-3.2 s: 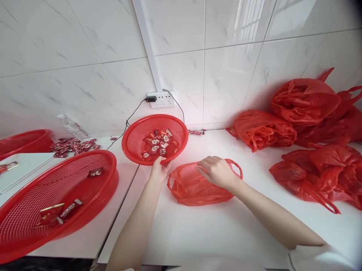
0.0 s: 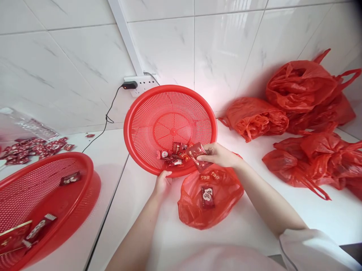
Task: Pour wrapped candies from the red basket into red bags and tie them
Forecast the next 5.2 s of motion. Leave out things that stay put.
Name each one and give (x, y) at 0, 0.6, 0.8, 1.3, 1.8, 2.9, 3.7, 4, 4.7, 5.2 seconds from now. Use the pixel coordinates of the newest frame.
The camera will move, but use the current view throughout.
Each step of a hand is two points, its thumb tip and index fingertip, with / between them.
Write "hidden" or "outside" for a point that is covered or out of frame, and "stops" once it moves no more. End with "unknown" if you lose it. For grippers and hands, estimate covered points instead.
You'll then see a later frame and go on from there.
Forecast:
red perforated plastic basket: (170, 131) (171, 131) (174, 131) (181, 132) (172, 129) (180, 126) (181, 128) (173, 126) (183, 128) (183, 132)
red candy packet with gold print: (199, 156) (207, 174) (196, 185) (196, 185) (196, 185) hidden hidden hidden hidden hidden
red and orange wrapped candies: hidden hidden (190, 154) (190, 161) (206, 160) (201, 184) (201, 184) (201, 184) hidden hidden
small red wrapped candies: hidden hidden hidden hidden hidden (195, 150) (196, 158) (202, 159) (219, 200) (219, 200)
dark red and white wrapped candies: hidden hidden hidden hidden (175, 165) (175, 165) (175, 165) (175, 165) (175, 165) (190, 165)
right hand: (198, 158)/(196, 159) (198, 164)/(208, 168) (194, 163)/(193, 163) (190, 170)/(182, 162) (207, 170)/(200, 163) (196, 158)/(192, 147) (198, 162)/(188, 157) (201, 162)/(196, 158) (194, 167)/(190, 165) (193, 166)/(185, 163)

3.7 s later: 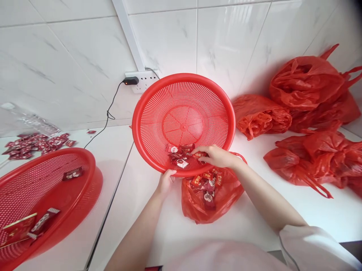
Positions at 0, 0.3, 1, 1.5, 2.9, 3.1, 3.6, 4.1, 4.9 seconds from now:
red perforated plastic basket: (183, 125) (175, 123) (185, 125) (185, 129) (188, 125) (188, 127) (188, 125) (171, 121) (189, 126)
small red wrapped candies: (198, 155) (204, 156) (221, 197) (221, 197) hidden hidden hidden hidden hidden
dark red and white wrapped candies: (181, 162) (181, 162) (181, 162) (192, 161) (215, 189) hidden hidden hidden hidden
dark wrapped candies: hidden hidden hidden hidden (193, 159) (199, 164) (206, 152) (222, 186) (222, 186)
red candy packet with round logo: hidden hidden hidden (182, 156) (182, 156) (182, 156) (182, 156) (182, 156) (193, 159)
left hand: (176, 170)/(181, 164) (173, 168)/(178, 163) (179, 171)/(182, 164) (178, 170)/(182, 164) (177, 171)/(181, 165) (176, 170)/(180, 165) (175, 170)/(178, 164) (170, 166)/(173, 160) (178, 170)/(182, 166)
right hand: (200, 159)/(190, 154) (203, 159)/(198, 154) (196, 164)/(192, 162) (195, 163)/(186, 160) (192, 171)/(187, 153) (197, 170)/(188, 162) (202, 159)/(200, 152) (205, 158)/(205, 161) (198, 161)/(192, 159)

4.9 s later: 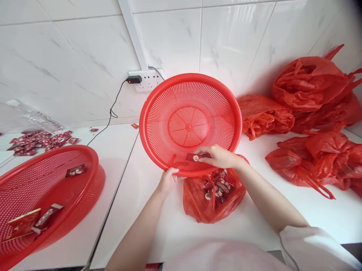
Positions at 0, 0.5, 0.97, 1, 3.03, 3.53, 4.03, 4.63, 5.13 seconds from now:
red perforated plastic basket: (191, 125) (177, 122) (179, 121) (180, 120) hidden hidden (155, 132) stops
red plastic bag: (214, 193) (214, 193) (214, 193) (214, 193) (214, 193) (214, 193) (214, 193) (222, 190) (203, 155)
large red perforated basket: (44, 202) (44, 202) (44, 202) (44, 202) (45, 220) (31, 237) (34, 206) stops
red candy packet with round logo: (196, 157) (218, 178) (218, 178) (218, 178) hidden hidden hidden hidden hidden
left hand: (179, 169)/(184, 165) (174, 166)/(178, 160) stops
right hand: (200, 160)/(194, 157) (222, 170)/(216, 169) (229, 123)/(232, 117) (228, 123)/(229, 119) (179, 167)/(164, 169) (96, 205)/(103, 199) (186, 192)/(171, 183) (242, 144)/(236, 134) (233, 123)/(245, 93)

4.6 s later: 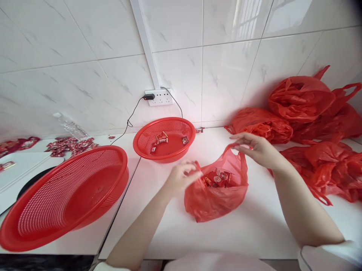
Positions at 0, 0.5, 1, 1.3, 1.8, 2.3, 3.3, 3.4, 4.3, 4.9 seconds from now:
red plastic bag: (217, 187) (196, 151) (191, 164) (189, 165) (199, 159) (196, 153) (194, 169) (194, 169) (199, 173) (193, 164)
left hand: (200, 175)/(201, 177) (189, 148)/(183, 119) (195, 140)/(195, 151) (189, 137)/(195, 141) (195, 148)/(190, 137) (190, 139)/(191, 147) (200, 151)/(190, 157) (201, 152)/(190, 158) unknown
right hand: (235, 148)/(231, 140) (220, 129)/(227, 108) (200, 143)/(190, 137) (198, 147)/(194, 131) (198, 141)/(195, 146) (204, 129)/(199, 138) (196, 153)/(192, 156) (196, 153)/(191, 156) (204, 140)/(191, 152) (232, 119)/(229, 123)

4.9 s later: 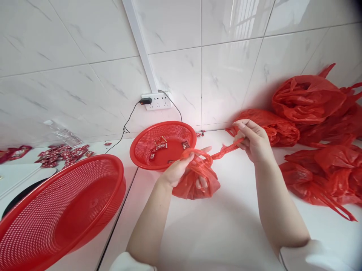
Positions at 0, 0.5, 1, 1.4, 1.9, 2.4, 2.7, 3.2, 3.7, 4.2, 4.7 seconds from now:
red plastic bag: (197, 178) (198, 186) (200, 170) (193, 180) (199, 175) (201, 175) (200, 175) (203, 173) (200, 179) (211, 173) (207, 178)
left hand: (194, 152)/(210, 158) (195, 154)/(191, 178) (189, 148)/(189, 156) (205, 173)/(203, 168) (198, 162)/(197, 159) unknown
right hand: (239, 126)/(235, 129) (215, 160)/(223, 167) (212, 175)/(218, 181) (206, 170)/(195, 158) (201, 166)/(198, 162) (198, 165)/(202, 165) (199, 162)/(201, 164) (207, 154)/(209, 152) (217, 146)/(219, 145) (221, 141)/(223, 142) (213, 155)/(215, 155)

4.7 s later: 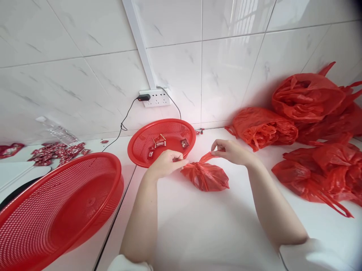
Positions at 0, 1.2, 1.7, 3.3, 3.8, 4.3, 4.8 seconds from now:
red perforated plastic basket: (162, 143) (162, 143) (162, 143) (162, 143) (162, 142) (162, 144) (170, 148)
red plastic bag: (206, 176) (210, 180) (209, 175) (287, 144) outside (345, 163) (315, 159)
left hand: (188, 161)/(178, 168) (194, 171)/(188, 174) (197, 166)/(196, 170) (187, 158)/(185, 160) (184, 151)/(181, 146) (184, 161)/(183, 156) (183, 175)/(184, 176)
right hand: (213, 153)/(215, 153) (198, 166)/(198, 161) (215, 161)/(211, 157) (319, 149)/(302, 138) outside outside (336, 160)/(332, 153)

